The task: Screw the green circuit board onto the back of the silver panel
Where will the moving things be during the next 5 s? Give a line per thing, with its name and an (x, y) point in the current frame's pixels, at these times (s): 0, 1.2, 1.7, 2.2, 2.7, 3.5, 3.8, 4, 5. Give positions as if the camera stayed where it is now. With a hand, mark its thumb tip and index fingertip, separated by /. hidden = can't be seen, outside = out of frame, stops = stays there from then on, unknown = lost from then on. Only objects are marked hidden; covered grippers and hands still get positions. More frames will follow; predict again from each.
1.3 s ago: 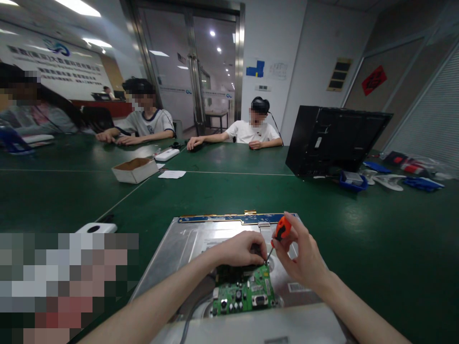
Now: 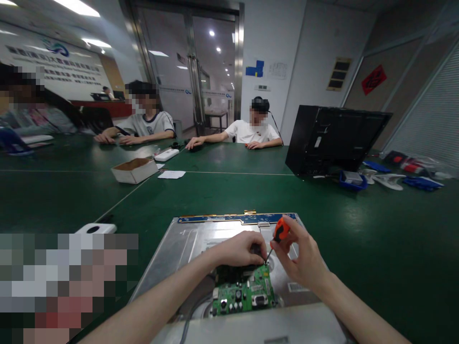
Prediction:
left hand: (261, 264)/(264, 261) (262, 264)/(265, 262) (261, 264)/(265, 262) (262, 263)/(269, 263) stops

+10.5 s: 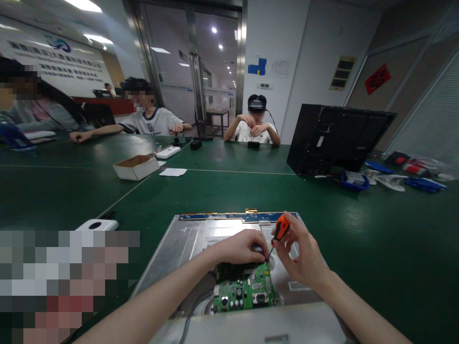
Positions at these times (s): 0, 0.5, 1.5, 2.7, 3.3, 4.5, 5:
orange and black screwdriver: (279, 232) (281, 234) (281, 232) (281, 234) (281, 234) (284, 235) (290, 239)
right hand: (278, 243)/(283, 214) (276, 244)/(285, 216) (280, 242)/(286, 213) (277, 242)/(283, 216) (277, 243)/(284, 215) (282, 237)/(286, 221) (285, 239)/(298, 227)

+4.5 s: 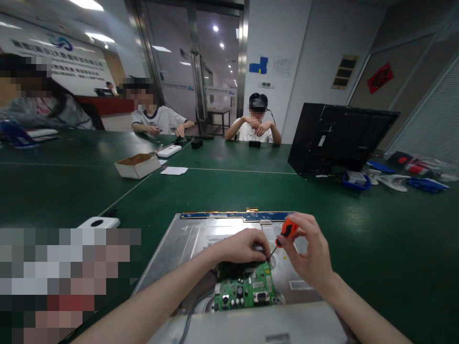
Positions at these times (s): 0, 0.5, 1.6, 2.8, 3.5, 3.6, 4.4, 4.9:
right hand: (284, 236)/(288, 220) (286, 239)/(300, 226) (285, 237)/(284, 218) (282, 237)/(292, 218) (282, 238)/(298, 222) (283, 238)/(296, 220) (283, 239)/(297, 220) (282, 237)/(295, 216)

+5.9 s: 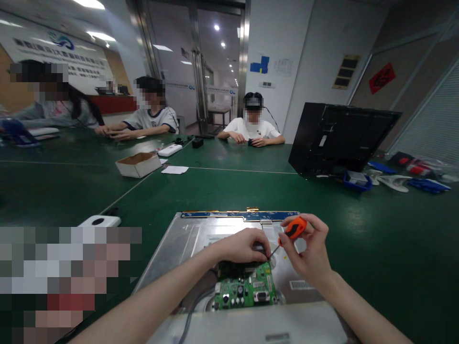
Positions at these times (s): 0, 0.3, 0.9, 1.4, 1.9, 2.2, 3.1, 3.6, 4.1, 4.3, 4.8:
right hand: (283, 236)/(298, 218) (283, 236)/(288, 213) (282, 236)/(293, 212) (287, 235)/(292, 206) (282, 238)/(291, 213) (284, 238)/(294, 211) (279, 239)/(294, 215) (284, 239)/(290, 210) (283, 237)/(290, 216) (285, 236)/(288, 213) (285, 226)/(284, 217)

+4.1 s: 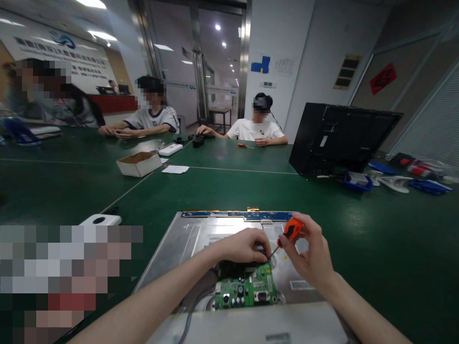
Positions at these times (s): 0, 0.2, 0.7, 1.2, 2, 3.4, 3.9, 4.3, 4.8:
orange and black screwdriver: (288, 234) (286, 232) (286, 227) (281, 229) stops
right hand: (284, 237)/(291, 216) (286, 237)/(289, 213) (286, 227)/(286, 217) (279, 227)/(280, 226) (274, 229)/(279, 230) (277, 237)/(271, 228) (276, 237)/(269, 226) (279, 233)/(269, 224) (277, 232)/(270, 224)

